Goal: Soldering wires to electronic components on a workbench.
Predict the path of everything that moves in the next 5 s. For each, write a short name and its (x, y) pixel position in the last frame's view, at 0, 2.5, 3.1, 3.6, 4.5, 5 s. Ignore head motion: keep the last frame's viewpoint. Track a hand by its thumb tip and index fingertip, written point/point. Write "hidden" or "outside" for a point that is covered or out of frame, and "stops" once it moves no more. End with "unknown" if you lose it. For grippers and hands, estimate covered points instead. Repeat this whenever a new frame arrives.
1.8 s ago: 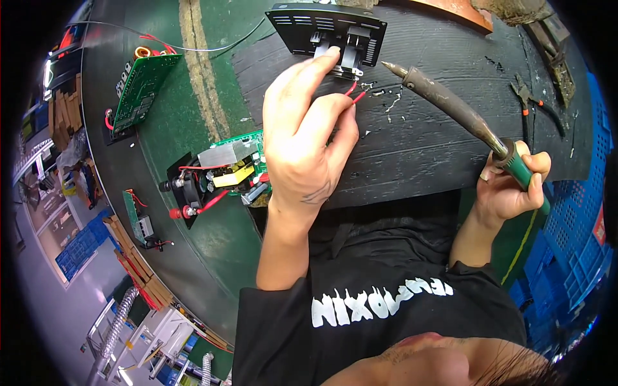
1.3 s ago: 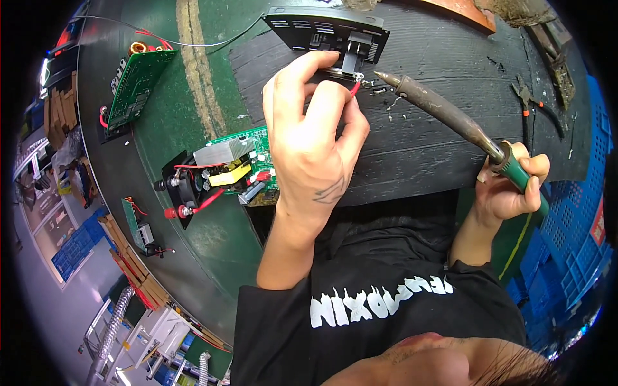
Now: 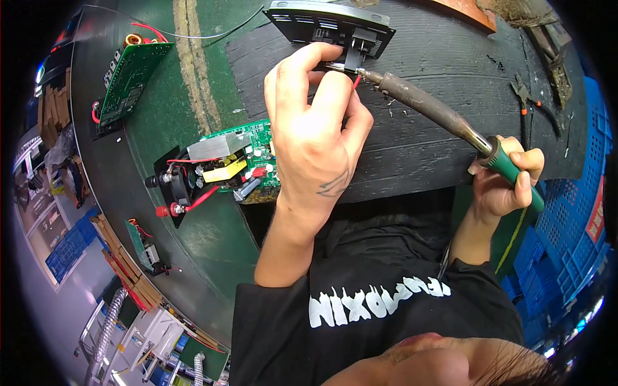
soldering iron with green handle: (459, 127) (468, 127) (470, 128) (482, 123) (498, 105) (513, 82)
green circuit board with fan and red wires: (220, 164) (220, 164) (220, 164) (214, 177) (144, 207) (152, 256)
black vented socket panel: hidden hidden (329, 33) (327, 34) (97, 152) (175, 263)
right hand: (529, 178)/(515, 156) (529, 190)/(520, 166) (530, 193)/(522, 167) (535, 190)/(524, 168) (537, 156)/(526, 140) (548, 128)/(532, 106)

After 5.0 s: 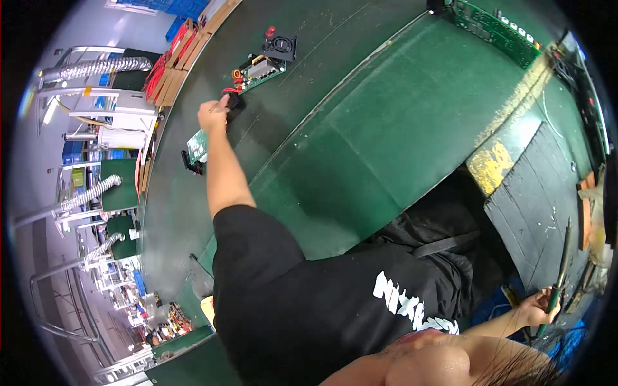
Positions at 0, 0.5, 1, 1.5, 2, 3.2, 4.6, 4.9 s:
soldering iron with green handle: (561, 275) (565, 271) (562, 273) (552, 266) (550, 272) (551, 275) stops
green circuit board with fan and red wires: (259, 68) (246, 82) (246, 82) (246, 82) (246, 82) (246, 82) hidden hidden
black vented socket panel: (235, 102) (223, 118) hidden hidden hidden hidden hidden hidden
green circuit board with fan and red wires: (196, 150) (202, 149) (216, 125) (488, 110) (500, 144) (506, 143) (541, 176) (541, 176)
black vented socket panel: hidden hidden hidden hidden (573, 78) (573, 78) (577, 153) (569, 181)
left hand: (228, 96)/(224, 104) (206, 158)/(199, 129) (159, 126)/(158, 90) (482, 76)/(494, 78) (483, 145)/(484, 167) (466, 148)/(504, 134) (561, 147)/(563, 134) (553, 162)/(556, 152)
right hand: (555, 310)/(557, 293) (557, 305)/(560, 290) (557, 300)/(560, 286) (548, 305)/(550, 294) (548, 312)/(548, 302) (549, 311)/(549, 300) (549, 315)/(550, 303) (547, 317)/(548, 306)

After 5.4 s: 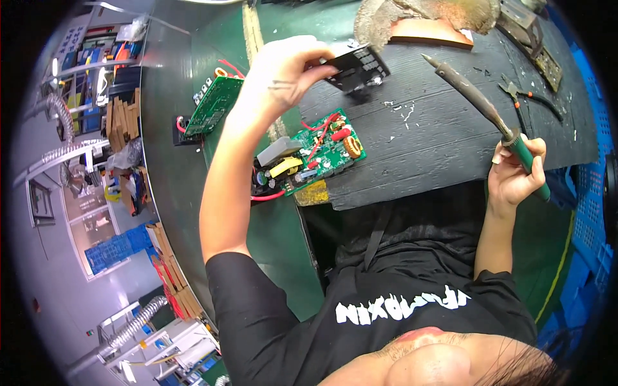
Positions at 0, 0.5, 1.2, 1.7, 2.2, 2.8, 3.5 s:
soldering iron with green handle: (494, 118) (490, 120) (483, 121) (485, 130) (488, 141) (459, 131) (457, 129)
black vented socket panel: (356, 69) (358, 71) (357, 71) (357, 71) (364, 74) stops
silver solder wire: (266, 85) (266, 85) (234, 101) (261, 118) (273, 103) stops
left hand: (334, 70)/(331, 54) (336, 82)/(325, 75) (282, 91)/(281, 86) (335, 140)/(341, 124) (359, 126)/(353, 127) stops
right hand: (542, 160)/(527, 144) (541, 161)/(524, 145) (546, 159)/(526, 143) (544, 162)/(527, 140) (547, 180)/(534, 152) (522, 165)/(506, 137) (521, 161)/(505, 135)

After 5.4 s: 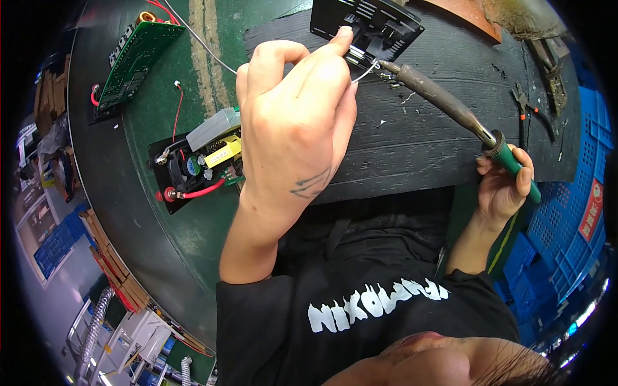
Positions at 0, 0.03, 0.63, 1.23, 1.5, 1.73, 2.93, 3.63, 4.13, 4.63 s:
green circuit board with fan and red wires: (224, 150) (224, 150) (224, 150) (224, 150) (224, 150) (224, 150) (273, 131) (268, 133) (238, 162) (248, 153)
silver solder wire: (212, 54) (213, 54) (212, 51) (162, 115) (215, 20) stops
left hand: (344, 90)/(352, 51) (344, 90)/(352, 51) (338, 83)/(359, 45) (175, 112)/(169, 100) (250, 118)/(260, 91) (275, 109)/(292, 78) (296, 69)/(297, 59) (283, 72)/(276, 57) (328, 82)/(327, 72) (343, 93)/(348, 80)

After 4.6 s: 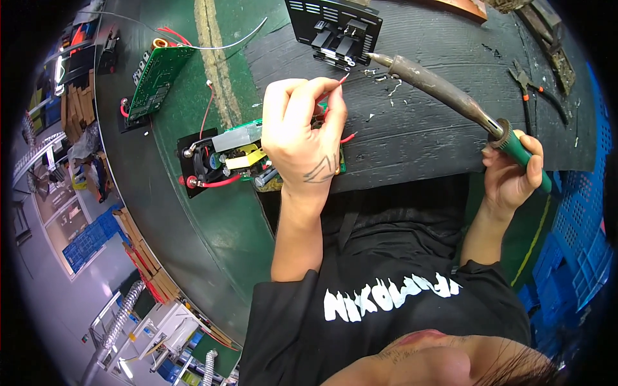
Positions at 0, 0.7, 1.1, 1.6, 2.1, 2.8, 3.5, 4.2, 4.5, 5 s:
black vented socket panel: (334, 29) (342, 33) (344, 34) (346, 34) (346, 34) (346, 35) (349, 34) (347, 35) stops
left hand: (332, 93)/(332, 81) (340, 88)/(342, 78) (340, 85)/(343, 76) (343, 85)/(346, 75) unknown

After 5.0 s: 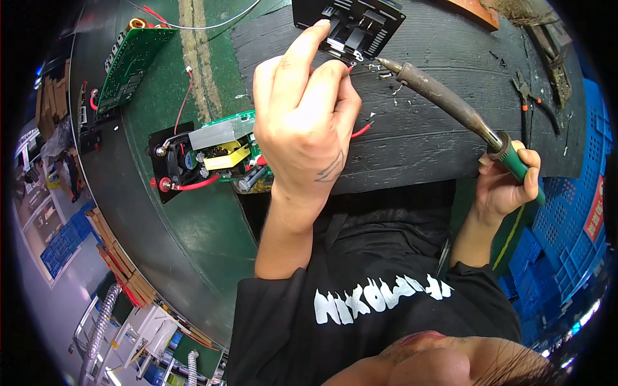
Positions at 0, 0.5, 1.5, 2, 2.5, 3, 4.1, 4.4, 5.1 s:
left hand: (337, 79)/(339, 66) (303, 143)/(303, 122) (346, 77)/(349, 70) (345, 81)/(346, 74) (349, 84)/(349, 78) stops

